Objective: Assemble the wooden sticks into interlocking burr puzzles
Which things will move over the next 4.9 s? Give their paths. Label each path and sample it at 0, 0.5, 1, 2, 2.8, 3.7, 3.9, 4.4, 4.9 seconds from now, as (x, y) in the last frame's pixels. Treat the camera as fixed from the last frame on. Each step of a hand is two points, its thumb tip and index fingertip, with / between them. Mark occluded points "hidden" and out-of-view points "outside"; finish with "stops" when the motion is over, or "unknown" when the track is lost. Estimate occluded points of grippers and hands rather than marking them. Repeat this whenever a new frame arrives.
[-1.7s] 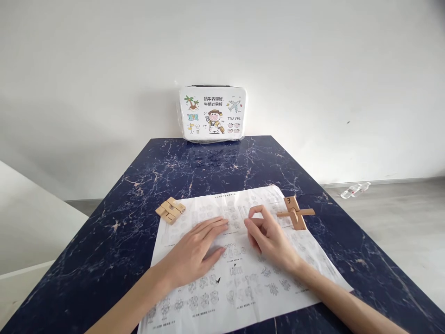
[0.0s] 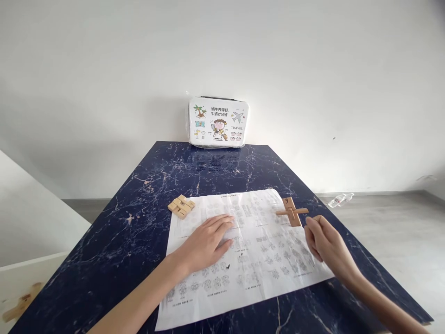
flat notched wooden piece marked 1: (292, 212) (289, 212) (244, 209) (234, 223) (231, 219) (235, 212) (237, 217) (240, 220) (238, 223)
flat slotted wooden piece marked 2: (292, 212) (289, 212) (244, 208) (227, 226) (227, 222) (232, 218) (233, 219) (226, 214) (215, 209)
flat notched wooden piece marked 3: (292, 214) (289, 215) (245, 209) (229, 235) (226, 232) (230, 228) (233, 230) (224, 221) (212, 215)
left hand: (235, 241)/(238, 227) (234, 242)/(239, 228) (226, 224)/(229, 210) (237, 245)/(227, 207) (238, 241)/(226, 207) (239, 230)/(228, 208) (239, 228)/(231, 209) (227, 213)/(223, 204) (205, 203)/(211, 199)
right hand: (306, 217)/(319, 238) (297, 204)/(315, 220) (254, 205)/(266, 231) (239, 230)/(241, 240) (239, 226)/(242, 236) (233, 230)/(240, 201) (234, 229)/(236, 202) (237, 227)/(242, 199) (230, 234)/(236, 201)

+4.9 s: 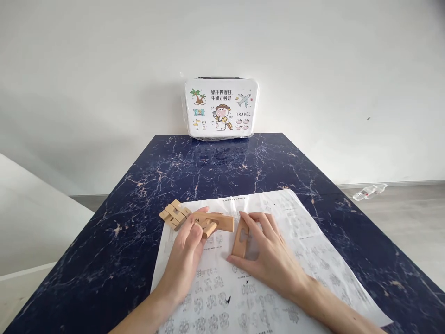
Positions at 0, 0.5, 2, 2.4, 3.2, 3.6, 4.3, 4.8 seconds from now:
flat slotted wooden piece marked 2: (213, 222) (225, 229) (235, 237) (233, 234) (228, 230) (229, 231) (236, 240) (241, 247)
flat notched wooden piece marked 3: (209, 229) (223, 242) (225, 264) (226, 263) (221, 257) (222, 259) (230, 257) (233, 272)
left hand: (195, 220)/(207, 209) (226, 250)/(215, 214) (233, 242)/(232, 250) (235, 241)/(235, 249) (228, 235)/(227, 248) (229, 237)/(226, 250) (237, 248)/(236, 260) (243, 260)/(241, 272)
right hand: (232, 252)/(238, 211) (247, 241)/(240, 236) (247, 245)/(243, 239) (246, 242)/(235, 234) (243, 241)/(232, 227) (243, 242)/(232, 229) (239, 251)/(227, 233) (241, 248)/(232, 244)

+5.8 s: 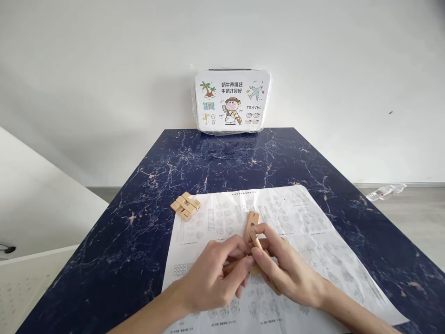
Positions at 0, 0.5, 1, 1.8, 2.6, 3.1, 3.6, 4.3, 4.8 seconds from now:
flat notched wooden piece marked 1: (251, 228) (251, 228) (251, 228) (251, 228) (251, 228) (238, 235) (228, 254) (187, 263) (170, 246)
flat slotted wooden piece marked 2: (259, 247) (265, 267) (267, 253) (270, 238) (265, 238) (245, 239) (236, 249) (194, 271) (174, 262)
flat notched wooden piece marked 3: (241, 266) (247, 266) (245, 247) (233, 223) (229, 229) (227, 232) (203, 244) (165, 263) (165, 235)
left hand: (254, 260)/(252, 272) (253, 257)/(257, 265) (243, 237)/(244, 250) (224, 225)/(232, 221) (228, 228)/(228, 223) (251, 257)/(245, 216) (238, 271)/(254, 232) (194, 278)/(193, 244) (165, 265)/(142, 223)
right hand: (251, 248)/(251, 253) (271, 261)/(244, 259) unknown

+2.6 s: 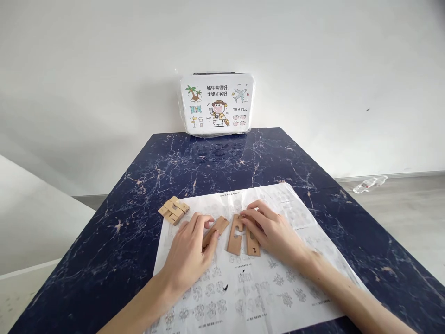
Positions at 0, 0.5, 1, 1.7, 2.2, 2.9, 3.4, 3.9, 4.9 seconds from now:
flat notched wooden piece marked 1: (236, 235) (222, 237) (214, 257) (174, 268) (158, 252) (165, 246) (164, 243) (158, 244) (158, 244)
flat slotted wooden piece marked 2: (252, 238) (234, 240) (225, 255) (182, 288) (162, 277) (164, 273) (160, 273) (154, 264) (154, 264)
flat notched wooden piece marked 3: (216, 232) (214, 235) (190, 250) (150, 275) (152, 244) (161, 239) (160, 237) hidden hidden
left hand: (215, 231)/(215, 226) (238, 258)/(231, 218) (225, 273)/(239, 233) (182, 284)/(181, 250) (152, 273)/(127, 232) (172, 267)/(148, 231) (161, 237)/(151, 205) (195, 213)/(178, 192) (188, 211)/(179, 196)
right hand: (247, 218)/(241, 218) (240, 225)/(237, 222) (243, 220)/(241, 222) (243, 228)/(242, 230) (243, 229)/(243, 233) (242, 230)/(242, 232) (243, 231)/(242, 234) stops

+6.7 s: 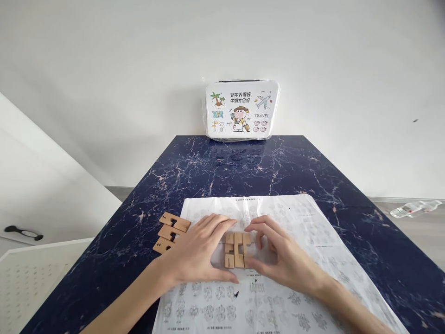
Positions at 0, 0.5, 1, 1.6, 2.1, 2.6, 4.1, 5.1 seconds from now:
pale notched wooden stick marked 1: (229, 250) (228, 236) (232, 228) (231, 227) (236, 235) (242, 244) (244, 252) (243, 255)
pale notched wooden stick marked 3: (248, 250) (255, 236) (285, 235) (279, 237) (270, 237) (256, 247) (243, 248) (242, 244)
left hand: (245, 283)/(244, 225) (235, 259)/(234, 221) (242, 249)/(233, 213) (243, 244)/(231, 211) (250, 258)/(238, 217) (255, 268)/(246, 228) (259, 281)/(251, 235) (256, 283)/(247, 234)
right hand: (249, 258)/(246, 237) (253, 250)/(249, 225) (280, 211)/(280, 241) (271, 215)/(271, 240) (270, 225)/(252, 238) (255, 243)/(245, 245) (253, 251)/(249, 246) (251, 249)/(249, 243)

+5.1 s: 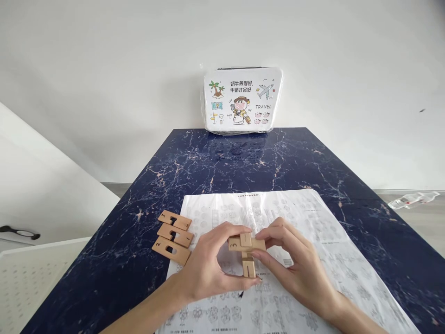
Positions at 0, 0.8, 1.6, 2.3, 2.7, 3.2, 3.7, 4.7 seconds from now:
pale notched wooden stick marked 1: (248, 255) (228, 223) (236, 235) (246, 246) (244, 245) (245, 250) (231, 227) (233, 228)
pale notched wooden stick: hidden (246, 254) (274, 230) (287, 238) (291, 251) (293, 255) (276, 230) (257, 233)
pale notched wooden stick marked 3: (247, 244) (225, 216) (236, 229) (244, 242) (242, 241) (243, 239) (229, 220) (231, 220)
left hand: (262, 286)/(252, 233) (244, 235)/(228, 205) (250, 255)/(239, 218) (263, 272)/(251, 227) (263, 273)/(251, 228) (263, 277)/(252, 232) (245, 241)/(232, 211) (247, 247)/(235, 207)
right hand: (256, 249)/(255, 243) (247, 267)/(241, 230) (287, 220)/(259, 233) (258, 241)/(268, 239) (255, 243)/(274, 247) (256, 244)/(279, 248) (260, 230)/(269, 224) (272, 248)/(245, 220)

